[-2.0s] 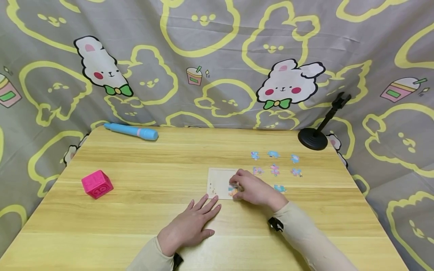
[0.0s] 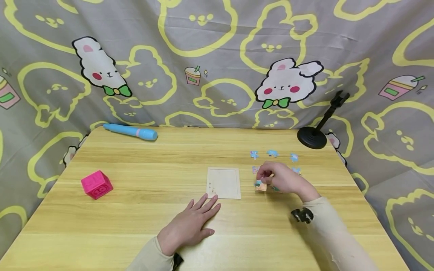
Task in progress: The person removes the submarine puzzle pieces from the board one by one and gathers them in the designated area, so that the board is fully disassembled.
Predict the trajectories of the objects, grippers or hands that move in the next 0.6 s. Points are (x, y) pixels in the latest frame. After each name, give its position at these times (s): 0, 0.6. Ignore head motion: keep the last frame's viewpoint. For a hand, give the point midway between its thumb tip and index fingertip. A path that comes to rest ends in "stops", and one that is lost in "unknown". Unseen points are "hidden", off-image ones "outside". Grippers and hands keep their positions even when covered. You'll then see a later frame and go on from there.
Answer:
orange and blue puzzle piece: (261, 186) (291, 188)
right hand: (262, 181) (291, 181)

